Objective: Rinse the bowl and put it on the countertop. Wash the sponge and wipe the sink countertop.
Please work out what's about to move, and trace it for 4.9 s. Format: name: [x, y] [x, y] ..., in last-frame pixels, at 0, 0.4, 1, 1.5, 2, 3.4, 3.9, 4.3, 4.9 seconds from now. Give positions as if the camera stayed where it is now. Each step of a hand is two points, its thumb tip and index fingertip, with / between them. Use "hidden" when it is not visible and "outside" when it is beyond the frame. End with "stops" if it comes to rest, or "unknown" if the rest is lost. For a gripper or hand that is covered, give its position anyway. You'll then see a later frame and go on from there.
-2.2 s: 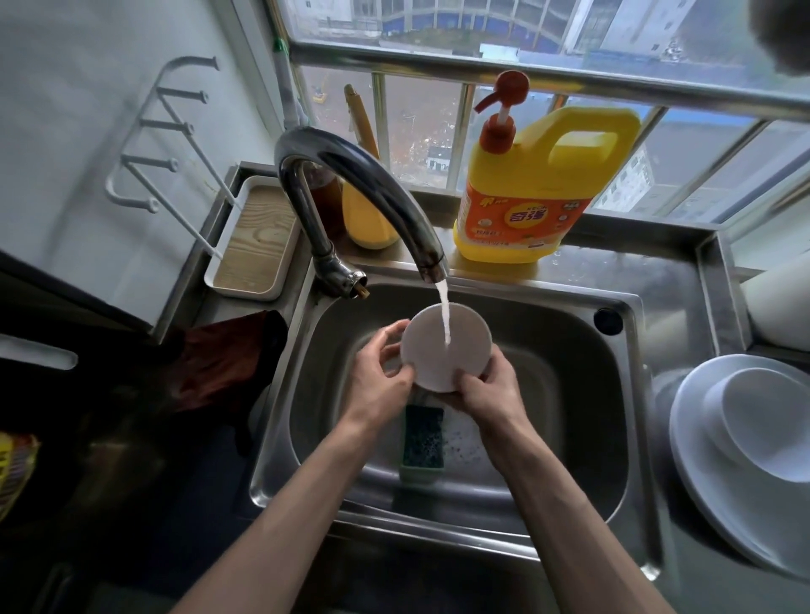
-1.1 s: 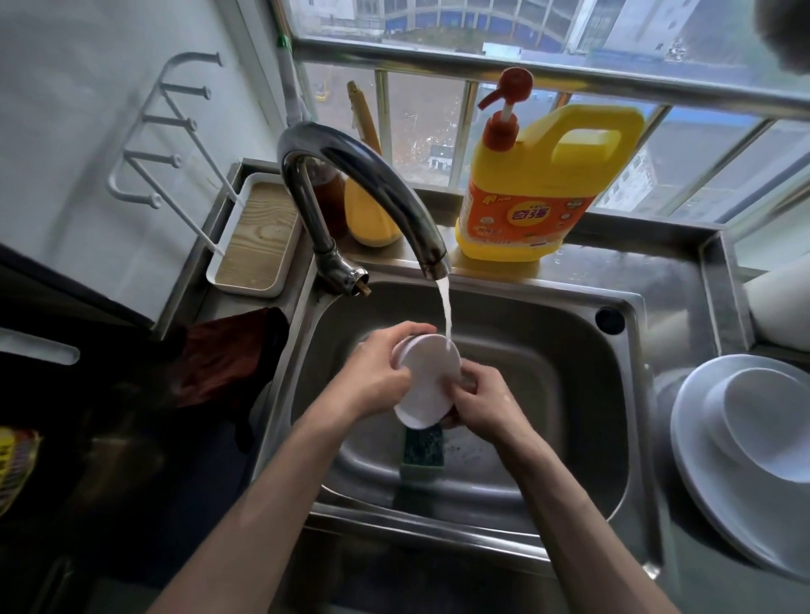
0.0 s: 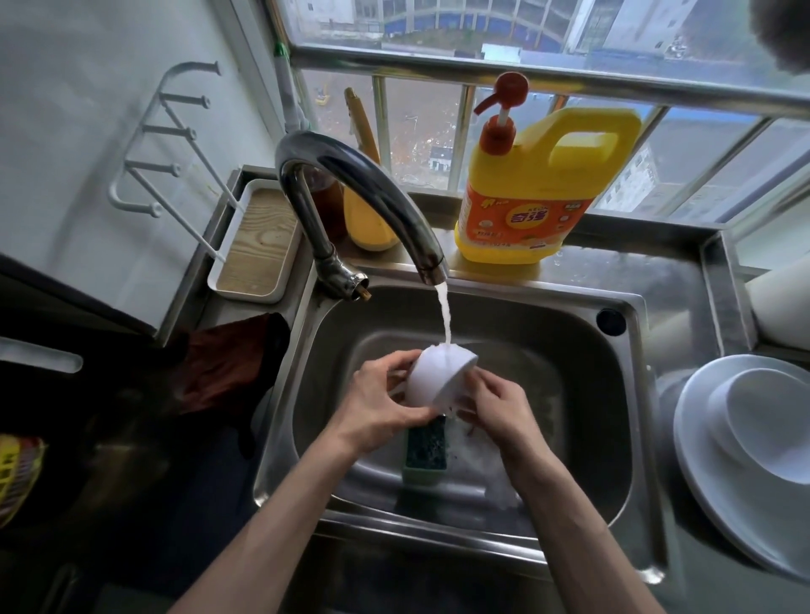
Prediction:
small white bowl: [440, 376] [437, 359] [452, 357] [449, 352] [449, 333] [507, 360] [650, 348] [705, 407] [776, 415]
left hand: [441, 415]/[428, 355] [423, 399]/[423, 335] [453, 370]/[419, 321] [413, 308]/[435, 313] [467, 336]/[429, 307] [501, 386]/[493, 343] [675, 339]/[664, 338] [675, 394]/[696, 387] [389, 416]/[403, 409]
right hand: [461, 373]/[451, 376] [463, 353]/[453, 354] [494, 344]/[460, 351] [481, 345]/[453, 345] [458, 345]/[446, 342] [551, 374]/[574, 360] [800, 370]/[791, 364] outside [439, 436]/[465, 421]

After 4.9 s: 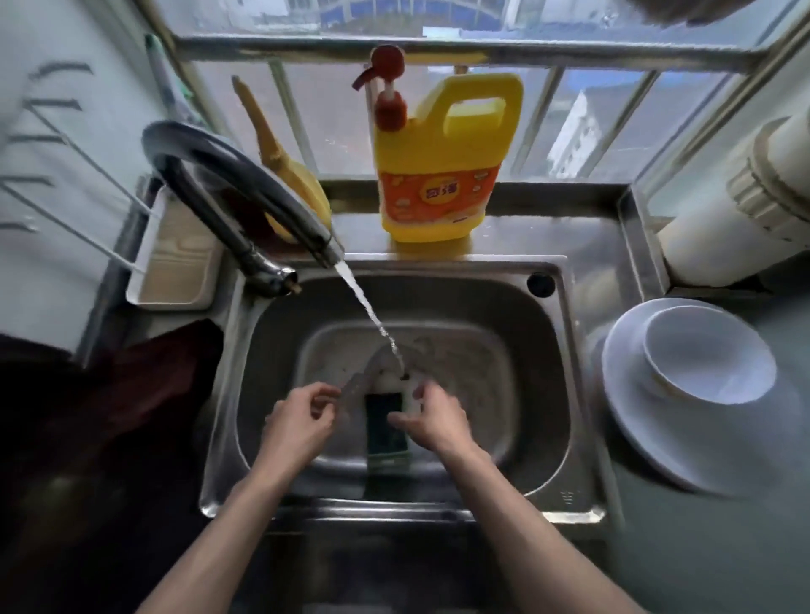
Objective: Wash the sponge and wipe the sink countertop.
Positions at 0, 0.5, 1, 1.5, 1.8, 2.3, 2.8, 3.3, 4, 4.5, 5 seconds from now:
green scouring sponge: [385, 424] [377, 385] [370, 339] [381, 359] [377, 385] [395, 378] [388, 364] [380, 359] [385, 353] [376, 357] [383, 366]
left hand: [335, 407]/[347, 398] [333, 407]/[340, 392] [369, 344]/[364, 335] [387, 358]/[376, 353] [371, 392]/[368, 375] [336, 391]/[340, 376] [381, 376]/[377, 368] [367, 379]/[369, 349] [347, 372]/[348, 353] [324, 372]/[335, 349] [329, 366]/[337, 342]
right hand: [388, 418]/[415, 400] [351, 405]/[380, 396] [394, 353]/[401, 328] [382, 330]/[373, 333] [378, 341]/[377, 348] [398, 356]/[390, 365] [392, 329]/[377, 356] [396, 326]/[357, 351] [375, 347]/[376, 331] [369, 339]/[366, 336] [380, 334]/[378, 339]

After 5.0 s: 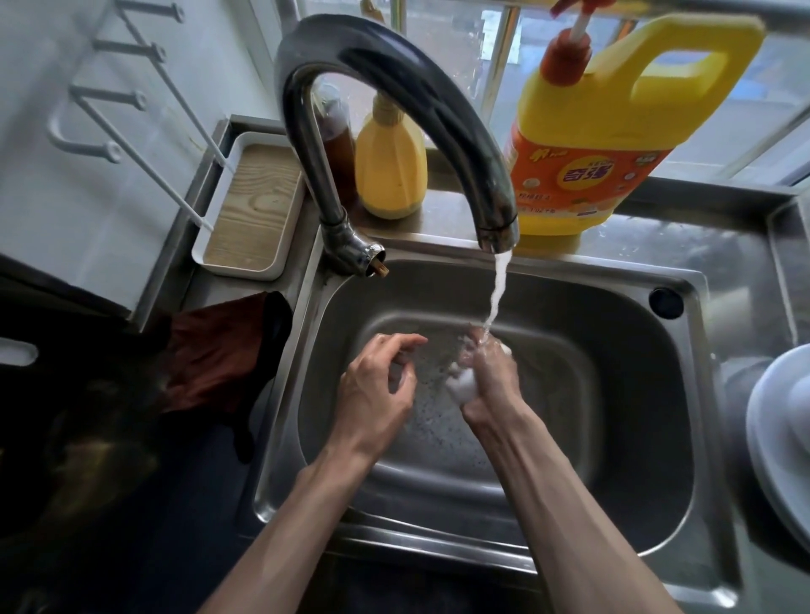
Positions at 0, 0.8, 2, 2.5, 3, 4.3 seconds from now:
green scouring sponge: [466, 371] [452, 344] [405, 376] [399, 355] [426, 360] [519, 346]
left hand: [410, 363]/[423, 337] [403, 361]/[417, 341] [404, 352]/[408, 345] [382, 352]/[376, 341] [410, 359]/[406, 345] [494, 301]/[492, 307]
right hand: [464, 333]/[462, 339] [468, 307]/[443, 318] [417, 360]/[396, 315] [431, 339]/[428, 327] [462, 369]/[457, 346] [532, 338]/[540, 332]

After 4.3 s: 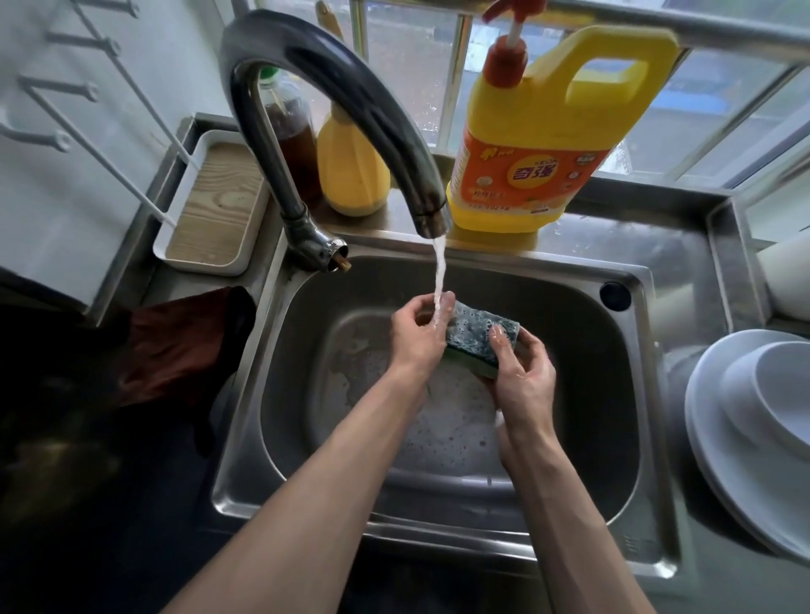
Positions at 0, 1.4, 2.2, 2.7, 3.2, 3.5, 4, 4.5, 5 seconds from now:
green scouring sponge: [478, 338] [342, 333] [460, 343] [419, 347] [444, 344] [417, 348] [384, 368] [362, 364] [216, 243]
left hand: [454, 295]/[453, 301] [329, 335]/[320, 324] [428, 341]/[413, 326] [409, 348]/[414, 333] [435, 355]/[432, 336] [411, 360]/[395, 329] [371, 385]/[359, 362] [375, 385]/[355, 362] [193, 250]/[168, 243]
right hand: [490, 330]/[499, 325] [428, 288]/[398, 273] [469, 342]/[479, 327] [450, 351]/[458, 330] [462, 366]/[466, 353] [441, 364]/[445, 345] [454, 371]/[441, 378] [376, 385]/[386, 368] [404, 378]/[396, 369]

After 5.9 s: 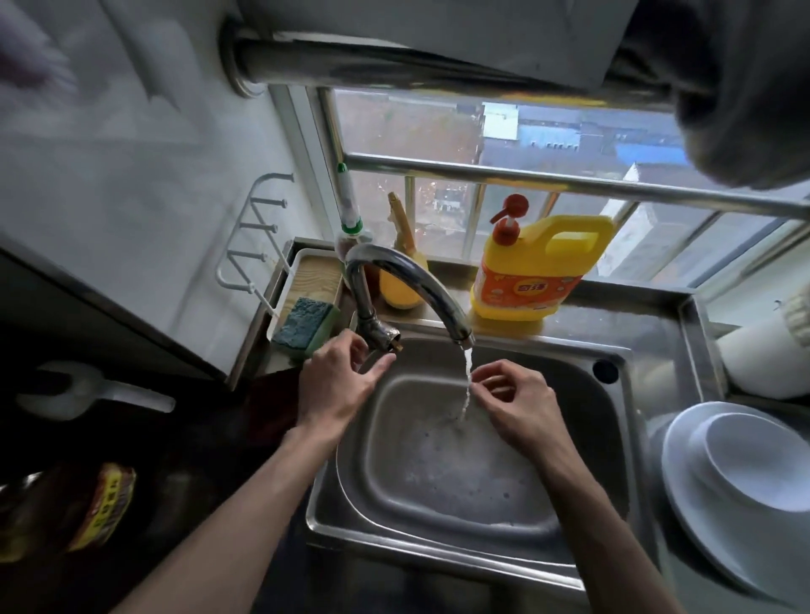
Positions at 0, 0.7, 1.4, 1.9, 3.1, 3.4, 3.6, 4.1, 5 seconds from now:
large yellow detergent jug with red pump: [534, 272] [534, 272] [534, 272] [534, 272] [492, 253] [494, 255] [494, 257] [477, 259] [481, 259]
left hand: [390, 357]/[360, 351] [390, 325]/[408, 348] [408, 345]/[412, 359] [312, 339]/[302, 323] [317, 337]/[288, 316] [320, 350]/[287, 317] [323, 349]/[296, 315] [301, 354]/[292, 321] [273, 381]/[269, 350]
right hand: [472, 384]/[473, 382] [477, 403]/[470, 403] [468, 389]/[466, 385] [539, 230]/[548, 184] [497, 220]/[500, 197] [501, 222]/[501, 204] [496, 229]/[503, 196] [496, 230]/[489, 200] [457, 200]/[448, 183]

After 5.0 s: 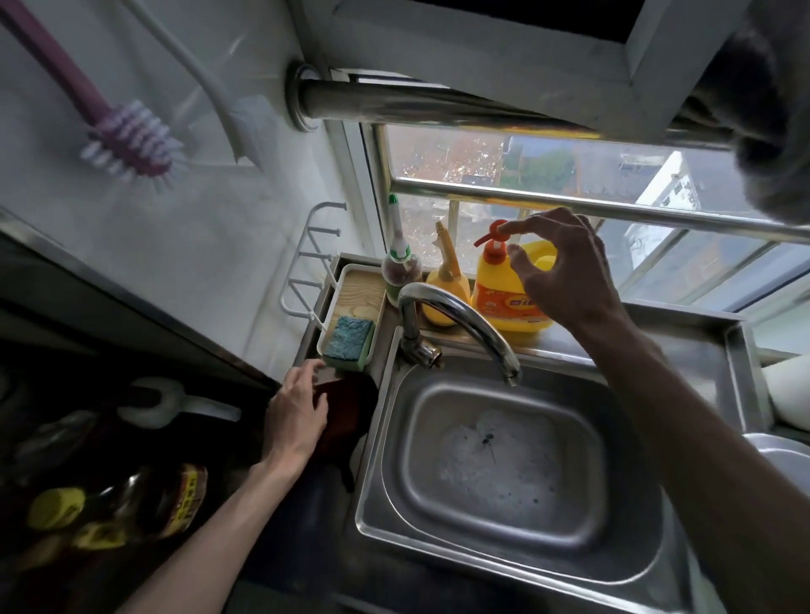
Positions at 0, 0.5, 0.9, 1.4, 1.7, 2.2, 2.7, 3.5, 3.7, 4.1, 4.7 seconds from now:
dark red cloth: [346, 411] [339, 410] [448, 466] [483, 474] [493, 473] [339, 434] [326, 436] [307, 440] [275, 460] [259, 484] [356, 396]
left hand: [325, 396]/[321, 367] [337, 424]/[338, 414] [437, 461]/[426, 441] [458, 451]/[456, 439] [490, 523]/[515, 495] [302, 477]/[314, 451] [353, 463]/[346, 426] [330, 453]/[311, 416] [299, 474]/[283, 437] [289, 486]/[266, 453] [387, 405]/[383, 370]
right hand: [509, 245]/[500, 227] [568, 369]/[557, 357] [450, 447]/[444, 445] [499, 463]/[508, 466] [514, 438]/[470, 454] [331, 458]/[339, 421] [401, 450]/[383, 440] [437, 477]/[422, 467] [420, 478]/[405, 471] [414, 480]/[394, 476] [430, 465]/[418, 443]

